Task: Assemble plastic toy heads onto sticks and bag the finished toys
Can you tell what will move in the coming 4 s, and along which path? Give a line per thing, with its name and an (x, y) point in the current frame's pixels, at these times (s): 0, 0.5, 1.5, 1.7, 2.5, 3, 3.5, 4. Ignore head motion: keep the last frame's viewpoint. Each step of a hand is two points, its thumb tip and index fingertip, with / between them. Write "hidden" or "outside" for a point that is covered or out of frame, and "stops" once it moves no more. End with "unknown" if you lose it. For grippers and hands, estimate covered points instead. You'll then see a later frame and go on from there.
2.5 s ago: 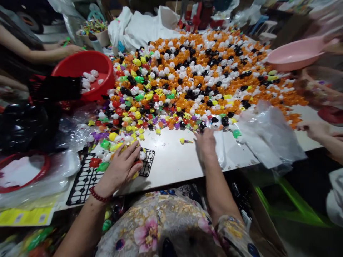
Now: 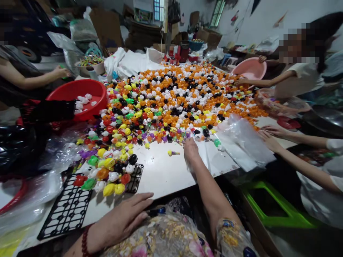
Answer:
orange-headed stick toy: hidden hidden (155, 160) (153, 164) (154, 166) (162, 151) stops
left hand: (143, 211)/(154, 199) (131, 205)/(134, 195) (138, 185)/(140, 177) (137, 186)/(139, 179) (137, 187)/(138, 179) (134, 190)/(137, 185) (132, 196)/(137, 186) (132, 195)/(136, 189)
right hand: (185, 144)/(182, 141) (180, 150)/(177, 150) (146, 177)/(147, 174) (146, 181)/(147, 180) (140, 183)/(145, 182) (153, 168)/(158, 169) (133, 161)/(131, 156) (119, 157)/(117, 158)

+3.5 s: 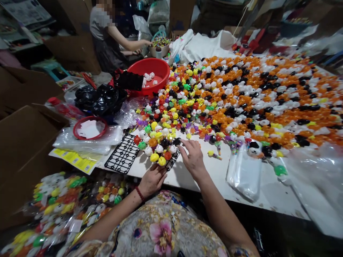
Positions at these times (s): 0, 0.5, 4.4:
left hand: (165, 175)/(171, 169) (165, 175)/(169, 171) (162, 153)/(167, 143)
right hand: (179, 146)/(178, 140) (170, 138)/(167, 137) (227, 148)/(226, 141)

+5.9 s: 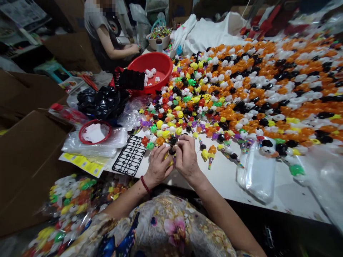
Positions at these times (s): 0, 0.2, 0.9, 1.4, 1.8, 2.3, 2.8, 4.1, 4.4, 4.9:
black-headed stick toy: (173, 141) (188, 141) (184, 138) (183, 139) (184, 136) stops
white-headed stick toy: (228, 151) (228, 151) (228, 151) (228, 151) (228, 151) (212, 168) (189, 162) (187, 158) (183, 162) (182, 167)
left hand: (171, 162)/(173, 157) (175, 162)/(173, 156) (183, 160)/(186, 145) (185, 160)/(190, 144) (179, 183)/(187, 176) (181, 174)/(184, 163) (178, 172)/(182, 164) stops
right hand: (178, 146)/(174, 146) (205, 140)/(202, 137) (181, 155)/(176, 152) (179, 154)/(176, 148) (222, 158)/(212, 154) (212, 167)/(209, 164) (180, 162)/(181, 161) (180, 162)/(180, 161) (181, 161)/(181, 165) (207, 164)/(212, 163)

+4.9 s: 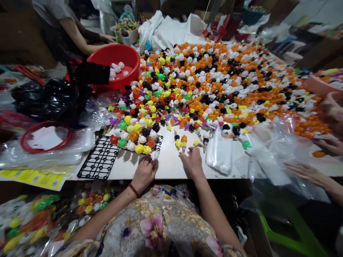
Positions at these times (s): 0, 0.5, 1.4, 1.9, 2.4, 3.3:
orange-headed stick toy: (184, 140) (168, 138) (158, 145) (158, 145) hidden hidden
yellow-headed stick toy: (178, 144) (178, 144) (178, 144) (167, 143) (172, 137) hidden
left hand: (155, 164)/(158, 157) (154, 163)/(156, 156) (154, 165)/(157, 155) (152, 166)/(156, 160) (163, 158)/(168, 148) (164, 152)/(167, 137)
right hand: (180, 152)/(185, 150) (167, 150)/(167, 150) (157, 151)/(153, 151) (175, 140)/(170, 136) (167, 145)/(168, 144) (158, 147)/(156, 143)

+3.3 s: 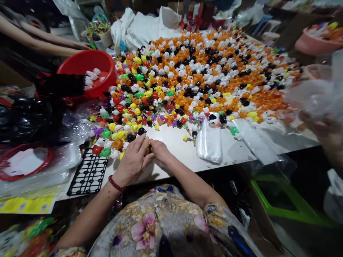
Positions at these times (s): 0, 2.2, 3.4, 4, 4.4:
black grid rack loaded with toys: (119, 144) (121, 144) hidden (131, 155) (131, 155)

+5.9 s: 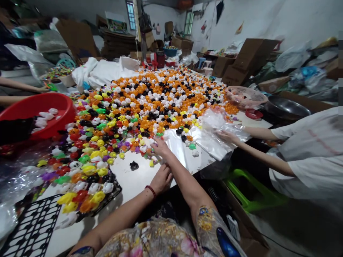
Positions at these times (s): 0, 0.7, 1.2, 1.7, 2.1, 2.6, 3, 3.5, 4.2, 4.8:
clear plastic bag: hidden (174, 151) (174, 151) (173, 149) (180, 147) (157, 163) (134, 157) (155, 171) (171, 172) (172, 169)
left hand: (171, 174)/(174, 166) (162, 156)/(163, 156) (177, 171)/(172, 161) (178, 170)/(173, 157) (180, 167)/(173, 153) (153, 156)/(155, 155) (146, 157)/(148, 160) (153, 179)/(157, 182) (138, 191)/(145, 199) (142, 187)/(145, 191)
right hand: (152, 144)/(152, 138) (182, 153)/(182, 153) (181, 147)/(181, 150) (180, 149)/(184, 153) (185, 124)/(187, 130) (172, 182)/(172, 183) (174, 164)/(160, 173) (184, 158)/(186, 160) (191, 148)/(192, 148) (197, 147)/(198, 148)

